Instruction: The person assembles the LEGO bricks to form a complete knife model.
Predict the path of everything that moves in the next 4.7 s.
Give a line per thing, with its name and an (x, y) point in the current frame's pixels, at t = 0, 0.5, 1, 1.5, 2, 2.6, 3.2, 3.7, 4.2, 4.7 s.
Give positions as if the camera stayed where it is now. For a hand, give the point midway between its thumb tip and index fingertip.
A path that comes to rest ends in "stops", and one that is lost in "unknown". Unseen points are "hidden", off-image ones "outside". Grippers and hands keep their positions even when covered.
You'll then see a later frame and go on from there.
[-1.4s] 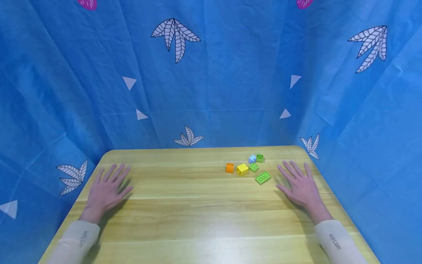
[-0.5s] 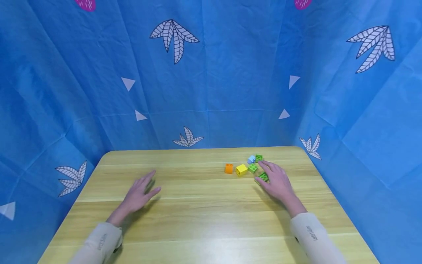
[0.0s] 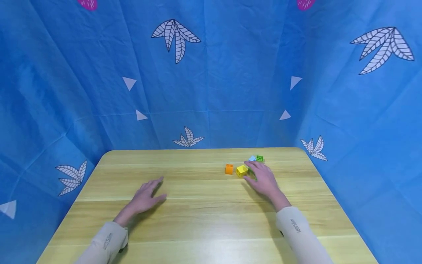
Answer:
yellow LEGO brick: (242, 170) (242, 170) (241, 171) (241, 171) (240, 170) (238, 173) (236, 172) (229, 175) (219, 185) (213, 194)
right hand: (245, 168) (241, 169) (241, 170) (240, 170) (240, 170) (239, 169) (237, 169) (229, 173) (219, 183) (214, 191)

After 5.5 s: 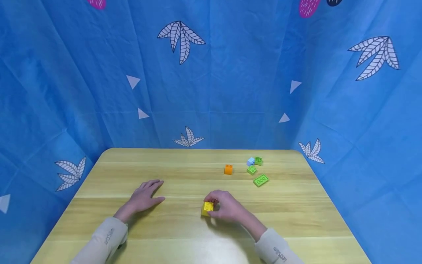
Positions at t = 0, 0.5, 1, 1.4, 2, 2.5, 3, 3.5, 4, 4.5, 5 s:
yellow LEGO brick: (208, 208) (207, 213) (209, 216) (208, 220) stops
left hand: (166, 188) (166, 188) (166, 188) (166, 188) (166, 189) (166, 188) (166, 189) (177, 189) (196, 203) (205, 214) (208, 218)
right hand: (208, 207) (207, 212) (208, 215) (208, 218) (208, 219) (207, 219) (207, 219) (210, 210) (229, 190) (251, 177) (265, 173)

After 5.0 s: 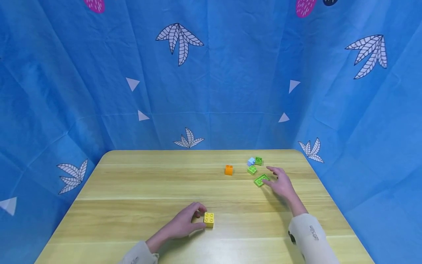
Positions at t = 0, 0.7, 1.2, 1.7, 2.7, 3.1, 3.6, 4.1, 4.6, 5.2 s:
long green LEGO plate: (262, 180) (261, 180) (261, 180) (258, 181) (251, 180) (243, 178) (235, 179) (231, 181) (232, 181) (229, 184)
right hand: (265, 173) (261, 177) (260, 178) (260, 178) (253, 178) (246, 177) (238, 179) (235, 178) (235, 178) (232, 182)

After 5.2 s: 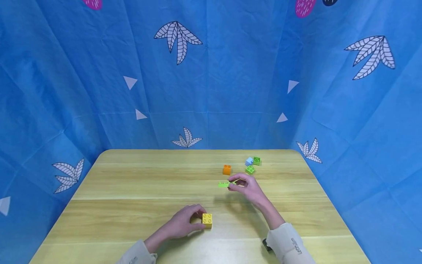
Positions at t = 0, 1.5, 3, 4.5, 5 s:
long green LEGO plate: (227, 184) (218, 197) (207, 214) stops
left hand: (209, 220) (206, 210) (205, 214) stops
right hand: (230, 183) (222, 196) (212, 215) stops

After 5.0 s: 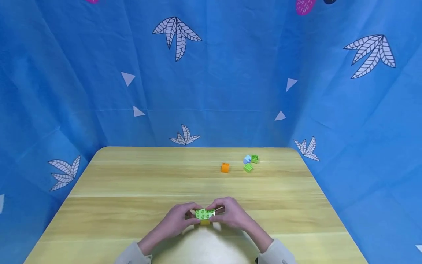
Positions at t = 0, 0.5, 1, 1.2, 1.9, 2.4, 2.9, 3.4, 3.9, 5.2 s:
small lime green square LEGO brick: (249, 168) (249, 168) (249, 168) (249, 168) (249, 168) (249, 168) (249, 168) (249, 167) (249, 167) (230, 171)
right hand: (210, 215) (209, 215) (210, 216) (210, 216) (209, 216) (220, 194) (250, 165) (253, 166) (251, 167) (232, 172)

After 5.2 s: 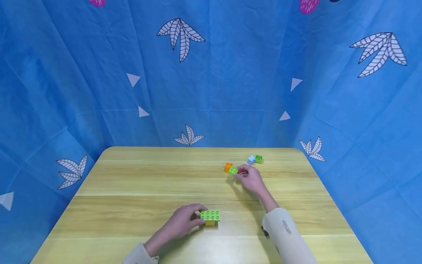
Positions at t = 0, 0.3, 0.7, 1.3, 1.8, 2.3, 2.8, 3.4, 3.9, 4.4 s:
small lime green square LEGO brick: (233, 171) (226, 177) (222, 187) (215, 202) (212, 210) stops
right hand: (236, 172) (230, 178) (225, 187) (219, 203) (216, 209) (214, 212) stops

